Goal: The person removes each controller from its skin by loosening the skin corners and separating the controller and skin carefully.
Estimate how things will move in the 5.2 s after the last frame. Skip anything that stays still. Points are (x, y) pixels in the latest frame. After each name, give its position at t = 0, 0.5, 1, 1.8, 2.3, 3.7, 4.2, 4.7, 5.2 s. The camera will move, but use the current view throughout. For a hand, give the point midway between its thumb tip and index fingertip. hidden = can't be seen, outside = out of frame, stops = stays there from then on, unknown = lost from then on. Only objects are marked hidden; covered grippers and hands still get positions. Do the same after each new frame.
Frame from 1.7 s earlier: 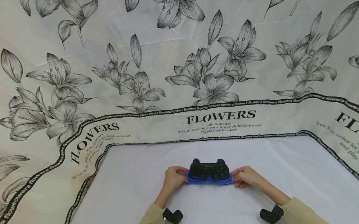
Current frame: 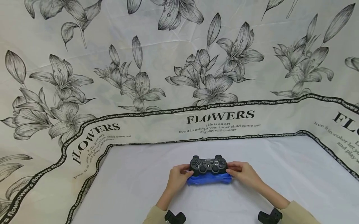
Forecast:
left hand: (198, 168) (197, 169) (196, 172) (196, 179) (196, 178) stops
right hand: (231, 168) (231, 170) (231, 171) (232, 177) (231, 179) (232, 177) (232, 172) (233, 174) (232, 178)

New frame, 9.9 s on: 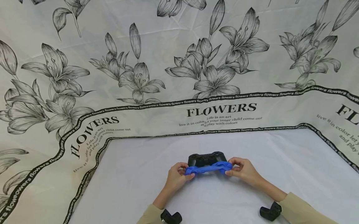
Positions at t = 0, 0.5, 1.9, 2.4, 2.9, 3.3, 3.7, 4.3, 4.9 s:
blue silicone controller skin: (209, 169) (209, 172) (210, 175) (210, 174) (210, 174) (210, 176) (210, 178) (210, 178) (212, 180)
left hand: (197, 171) (197, 173) (198, 175) (199, 175) (199, 176) (198, 177) stops
right hand: (231, 169) (232, 175) (232, 177) (234, 177) (233, 175) (234, 178) stops

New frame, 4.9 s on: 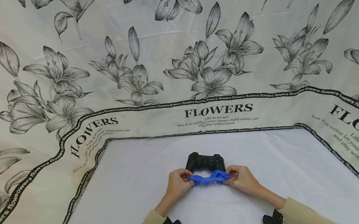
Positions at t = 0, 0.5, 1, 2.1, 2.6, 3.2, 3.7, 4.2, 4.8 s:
blue silicone controller skin: (209, 179) (211, 180) (210, 180) (212, 178) (213, 177) (219, 181) (220, 182) stops
left hand: (198, 178) (201, 179) (203, 179) (211, 180) (211, 180) (193, 161) (196, 163) stops
right hand: (229, 179) (230, 179) (230, 178) (228, 174) (227, 174) (230, 171) (231, 171) (233, 172) (232, 174)

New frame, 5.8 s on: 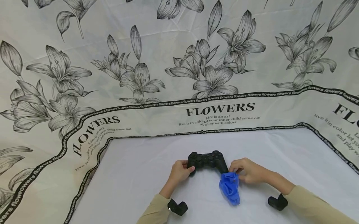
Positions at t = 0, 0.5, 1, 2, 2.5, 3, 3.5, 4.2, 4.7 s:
black game controller: (206, 161) (201, 160) (198, 161) stops
blue silicone controller skin: (229, 187) (234, 188) (224, 180) (217, 175) (217, 176) (217, 178) (217, 184) (214, 192) (213, 191)
left hand: (196, 164) (193, 163) (189, 161) (218, 177) (213, 175) (210, 173) (210, 178) (206, 188) (204, 186)
right hand: (238, 176) (239, 178) (232, 173) (229, 173) (230, 171) (230, 170) (232, 176) (231, 184) (233, 183)

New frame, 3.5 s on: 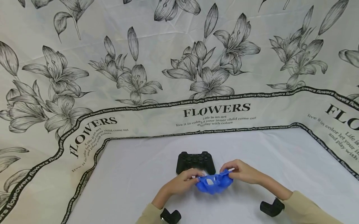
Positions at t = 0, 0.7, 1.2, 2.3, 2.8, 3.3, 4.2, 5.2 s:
blue silicone controller skin: (214, 183) (212, 191) (210, 190) (209, 176) (208, 178) (209, 180) (209, 179) (210, 174)
left hand: (207, 178) (203, 188) (201, 186) (207, 175) (206, 175) (204, 177) (199, 168) (193, 163)
right hand: (229, 175) (228, 183) (230, 182) (224, 171) (227, 175) (228, 177) (227, 175) (228, 172)

